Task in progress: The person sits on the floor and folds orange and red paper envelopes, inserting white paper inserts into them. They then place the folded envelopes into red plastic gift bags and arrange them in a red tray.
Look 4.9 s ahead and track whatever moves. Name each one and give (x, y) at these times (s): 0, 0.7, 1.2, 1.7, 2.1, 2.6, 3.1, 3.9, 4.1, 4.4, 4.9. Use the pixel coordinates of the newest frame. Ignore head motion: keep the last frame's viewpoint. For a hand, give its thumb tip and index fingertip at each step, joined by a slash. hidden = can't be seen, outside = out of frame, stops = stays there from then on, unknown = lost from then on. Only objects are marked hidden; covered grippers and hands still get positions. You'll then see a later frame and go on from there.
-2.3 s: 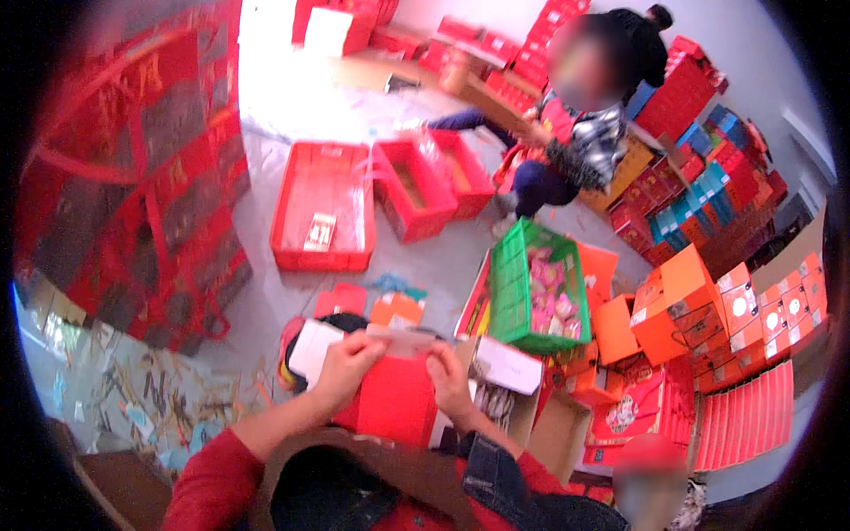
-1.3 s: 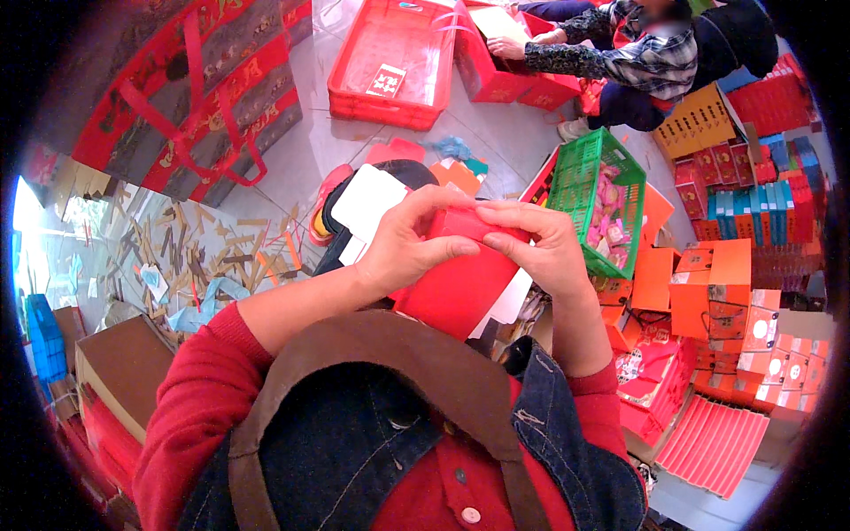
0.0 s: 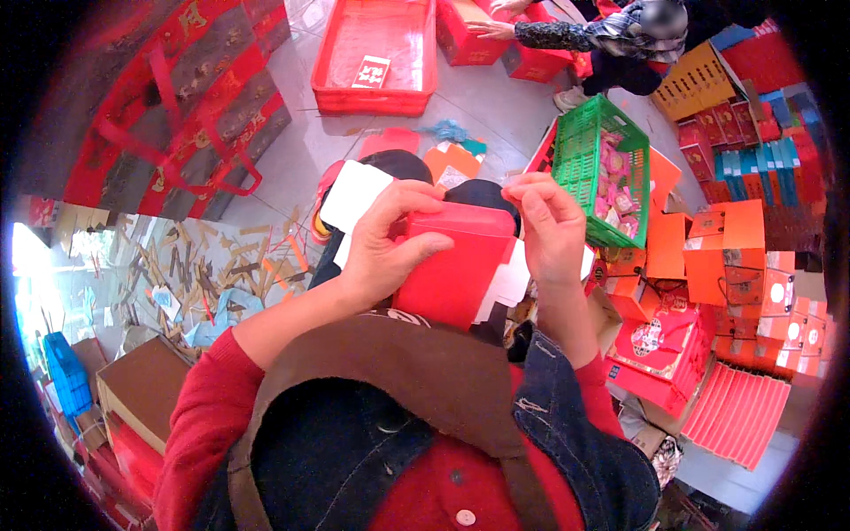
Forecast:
red paper box with white lettering: (454, 263) (445, 269) (426, 253) (460, 154) (362, 61) (401, 88) (402, 85) (402, 112) stops
flat red printed box blank: (389, 142) (389, 142) (389, 142) (389, 142) (389, 142) (389, 142) (389, 142) (389, 142) (389, 142) (393, 178) (403, 168)
left hand: (449, 246)/(436, 209) (443, 239)/(431, 215) (424, 216)/(421, 182) (397, 140)/(400, 125) (333, 72)/(329, 68) (390, 97)/(385, 95) (398, 99)/(388, 91) (403, 129)/(390, 125) (416, 150)/(412, 140) (375, 191)/(364, 180) (387, 183)/(388, 176)
right hand: (508, 207)/(507, 199) (479, 238)/(481, 235) (435, 295)/(451, 242) (497, 198)/(521, 159) (480, 220)/(488, 197) (496, 228)/(500, 208) (495, 232)/(499, 211) (497, 225)/(499, 207) (491, 226)/(492, 203) (500, 243)/(503, 220) (508, 249)/(513, 234)

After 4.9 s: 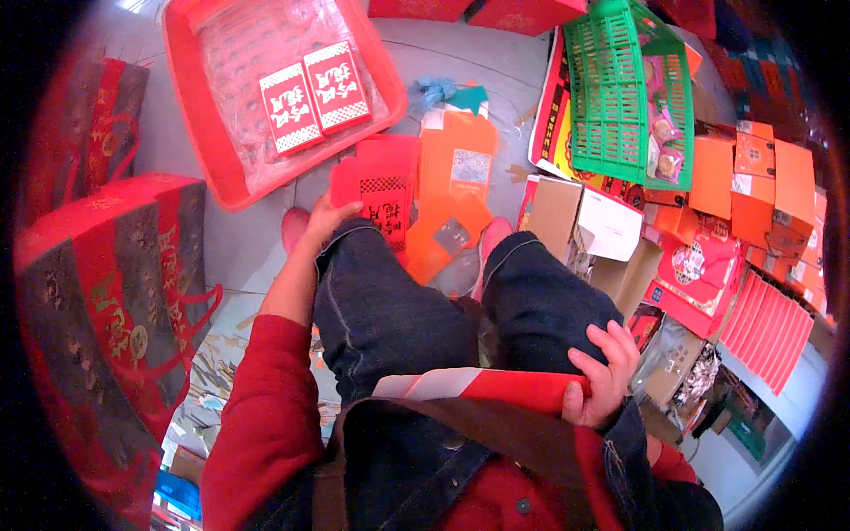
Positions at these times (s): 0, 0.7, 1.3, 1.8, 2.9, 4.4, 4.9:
red paper box with white flaps: (491, 390) (491, 390) (491, 390) (491, 390) (508, 384) (533, 450) (546, 511)
flat red printed box blank: (376, 199) (467, 166) (459, 186) (459, 186) (459, 186) hidden hidden
flat orange box blank: (452, 194) (452, 194) (491, 239) (522, 180) (608, 518) stops
left hand: (361, 206)/(358, 188) (447, 190)/(452, 168) (481, 215)/(482, 207) (483, 156)/(486, 157) (473, 356)/(509, 326) (524, 483)/(534, 456) outside/(588, 479)
right hand: (569, 382)/(575, 357) (581, 389)/(586, 369) (597, 390)/(603, 376) (597, 386)/(602, 370) (592, 379)/(601, 367) (597, 490)/(624, 499) outside

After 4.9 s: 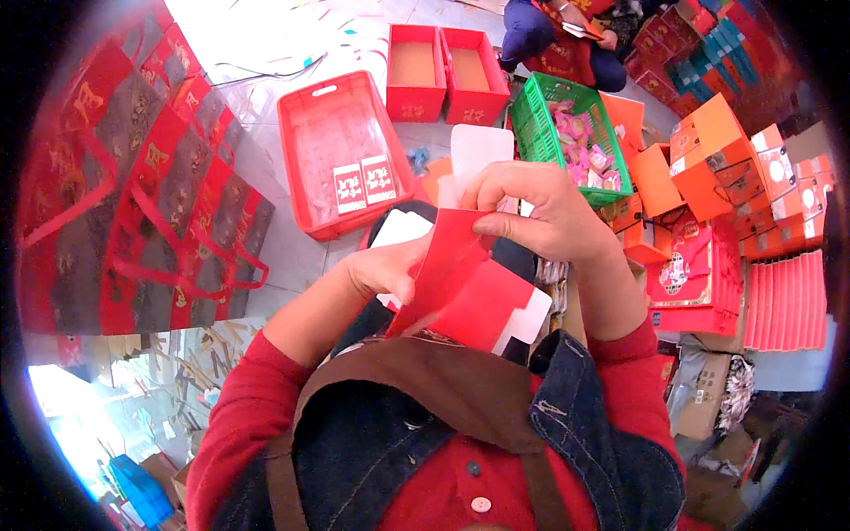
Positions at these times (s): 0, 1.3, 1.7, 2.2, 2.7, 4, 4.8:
red paper box with white flaps: (449, 252) (470, 249) (461, 260) (452, 259) (463, 265) (458, 271) (455, 276)
left hand: (406, 293)/(484, 243) (467, 241)/(442, 169) (463, 256)/(457, 194) (452, 210)/(446, 198) (469, 226)/(444, 185) (464, 235)/(464, 196) (465, 239)/(466, 209)
right hand: (481, 224)/(493, 215) (497, 225)/(525, 182) (493, 233)/(497, 196) (496, 203)/(489, 198) (496, 210)/(483, 193) (494, 224)/(477, 203) (486, 232)/(476, 211)

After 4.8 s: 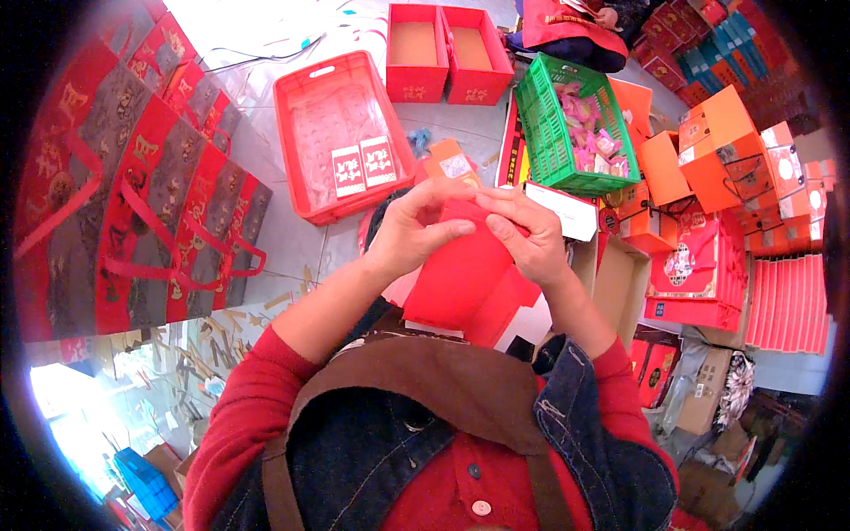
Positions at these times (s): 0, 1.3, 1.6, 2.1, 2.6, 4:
red paper box with white flaps: (457, 265) (464, 267) (463, 269) (459, 261) (456, 265) (405, 253)
left hand: (468, 229)/(470, 196) (478, 247)/(453, 174) (470, 238)/(454, 180) (453, 217)/(449, 185) (441, 207)/(442, 191) (343, 182)/(359, 183)
right hand: (491, 222)/(480, 199) (483, 219)/(465, 198) (487, 225)/(470, 205) (523, 200)/(520, 197) (498, 220)/(498, 217) (547, 299)/(555, 297)

